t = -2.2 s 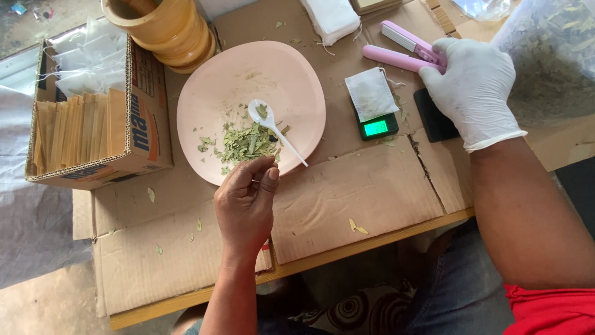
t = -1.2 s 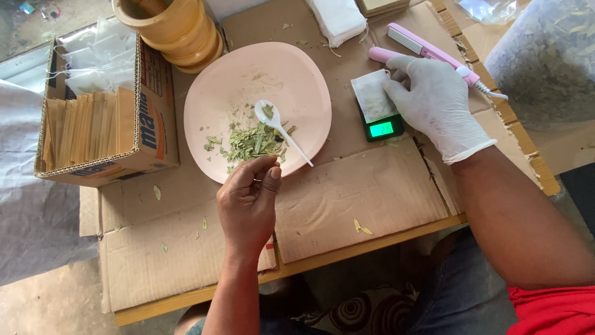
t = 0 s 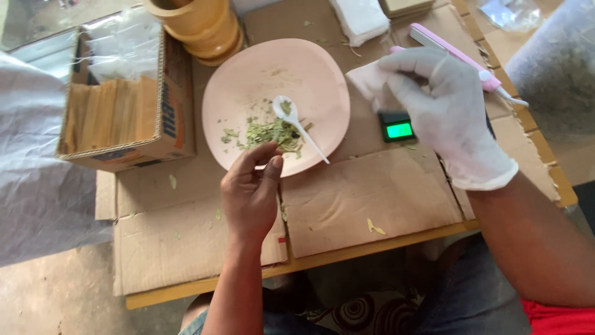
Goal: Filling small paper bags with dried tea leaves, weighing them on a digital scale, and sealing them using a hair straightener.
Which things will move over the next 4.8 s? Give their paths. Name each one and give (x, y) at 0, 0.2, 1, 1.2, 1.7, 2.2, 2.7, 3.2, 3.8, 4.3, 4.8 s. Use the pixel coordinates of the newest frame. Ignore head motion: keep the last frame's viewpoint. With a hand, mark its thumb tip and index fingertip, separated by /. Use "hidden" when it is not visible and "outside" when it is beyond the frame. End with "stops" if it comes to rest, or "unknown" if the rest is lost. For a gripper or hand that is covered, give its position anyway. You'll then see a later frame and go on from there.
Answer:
small white filled tea bag: (374, 84) (311, 118) (246, 123) (250, 125) (251, 128) (255, 131) (247, 132) (233, 126) (258, 127) stops
left hand: (278, 159)/(275, 145) (293, 159)/(270, 120) (247, 144)/(221, 120) (250, 147)/(231, 123) (244, 139)/(239, 123) (276, 153)/(243, 122) (248, 146)/(233, 129) (229, 134)/(225, 126) (243, 136)/(249, 128) (243, 136)/(250, 124) (247, 131)/(251, 120)
right hand: (394, 77)/(376, 71) (329, 105)/(322, 93) (262, 119)/(263, 97) (261, 121)/(262, 101) (257, 131)/(261, 115) (264, 126)/(270, 120) (269, 117)/(267, 119) (271, 116)/(265, 108) (274, 132)/(253, 95) stops

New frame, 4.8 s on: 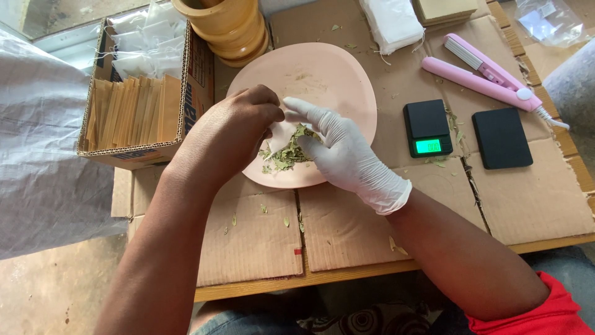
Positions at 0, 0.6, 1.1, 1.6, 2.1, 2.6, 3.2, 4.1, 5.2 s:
small white filled tea bag: (280, 134) (278, 132) (278, 130) (279, 128) (281, 128) (278, 127) (265, 130) (270, 126) (282, 133)
left hand: (269, 137)/(274, 126) (270, 133)/(273, 122) (269, 130)/(273, 118) (271, 128)/(275, 115) (272, 127)/(279, 114) (268, 128)/(274, 110) (258, 141)/(245, 120) (260, 127)/(254, 109) (270, 135)/(268, 131)
right hand: (299, 140)/(281, 97) (300, 138)/(284, 93) (298, 136)/(287, 89) (299, 138)/(283, 94) (301, 139)/(287, 96) (298, 139)/(283, 97) (301, 123)/(288, 100) (292, 138)/(280, 102) (294, 122)/(286, 121)

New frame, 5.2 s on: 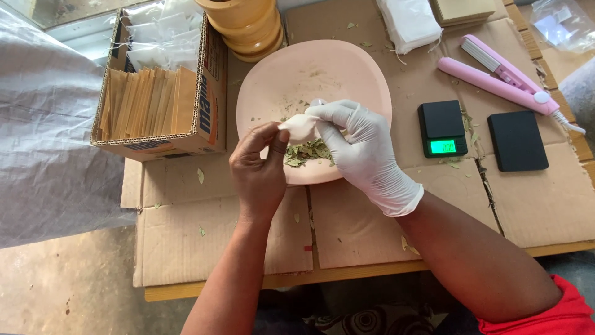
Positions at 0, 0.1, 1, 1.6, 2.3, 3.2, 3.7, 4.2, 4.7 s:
small white filled tea bag: (299, 128) (302, 128) (292, 133) (294, 128) (299, 137) (294, 135) (295, 137) (298, 141) (300, 141)
left hand: (287, 131)/(285, 126) (294, 132)/(293, 128) (279, 129)/(278, 124) (282, 129)/(277, 126) (298, 140)/(294, 135) (284, 133)/(281, 128) (277, 132)/(280, 125) (285, 136)/(283, 125) (316, 155)/(302, 126)
right hand: (312, 117)/(305, 116) (309, 122)/(301, 119) (303, 126)/(296, 128) (306, 124)/(300, 120) (296, 131)/(290, 130) (297, 127)/(291, 123) (302, 122)/(298, 118) (303, 125)/(300, 119) (305, 123)/(304, 116)

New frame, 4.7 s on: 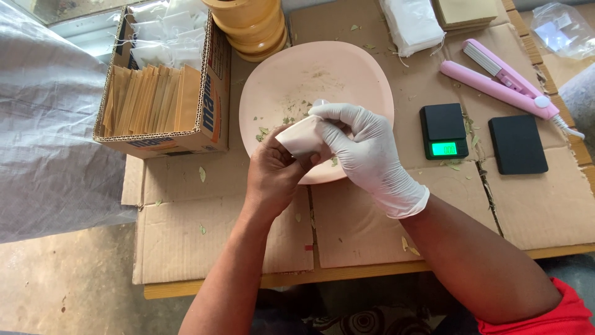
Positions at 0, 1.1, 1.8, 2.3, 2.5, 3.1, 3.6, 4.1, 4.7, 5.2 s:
small white filled tea bag: (305, 140) (447, 96) (456, 104) (455, 109) stops
left hand: (320, 155)/(307, 125) (299, 170)/(296, 159) (294, 169)/(291, 160) stops
right hand: (311, 122)/(309, 115) (461, 86)/(470, 49) (468, 96)/(462, 64) (474, 107)/(458, 65) (478, 108)/(499, 106) (500, 76)/(496, 59) (511, 75)/(507, 55) (512, 75)/(508, 55) (510, 75)/(505, 57) (507, 75)/(506, 57)

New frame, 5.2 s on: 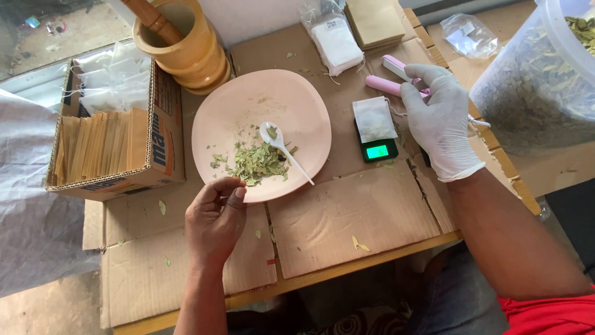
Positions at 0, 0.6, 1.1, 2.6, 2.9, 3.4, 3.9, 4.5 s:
small white filled tea bag: (375, 119) (375, 119) (375, 119) (292, 166) (282, 170) (277, 176) (278, 188) (277, 191)
left hand: (243, 191)/(240, 184) (243, 190)/(240, 183) (242, 191)/(240, 183) (293, 183)/(268, 154) (274, 180)/(262, 164) (266, 181)/(259, 170) (280, 187)/(265, 174) (267, 182)/(265, 188)
right hand: (406, 84)/(403, 69) (404, 84)/(399, 70) (405, 84)/(394, 69) (299, 148)/(294, 148) (291, 157)/(279, 149) (284, 171)/(271, 160) (284, 179)/(273, 175) (279, 183)/(270, 175)

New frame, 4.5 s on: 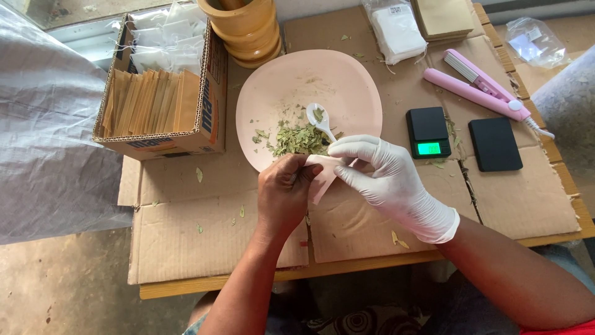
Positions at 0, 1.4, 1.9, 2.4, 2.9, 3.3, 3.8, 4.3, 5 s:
small white filled tea bag: (323, 175) (327, 157) (279, 140) (281, 139) (281, 133) (277, 135) (285, 134) (283, 131) (293, 136)
left hand: (317, 163)/(313, 169) (328, 173)/(317, 149) (271, 153)/(271, 128) (269, 154)/(276, 123) (271, 146)/(275, 120) (264, 142)/(269, 125) (272, 139)/(281, 122) (267, 136)/(277, 117) (295, 153)/(284, 123)
right hand: (333, 166)/(326, 156) (341, 154)/(340, 152) (351, 144)/(342, 136) (354, 143)/(343, 135) (356, 143)/(345, 134) (355, 144)/(344, 136) (357, 142)/(346, 135) (358, 142)/(344, 135) (351, 148)/(344, 136)

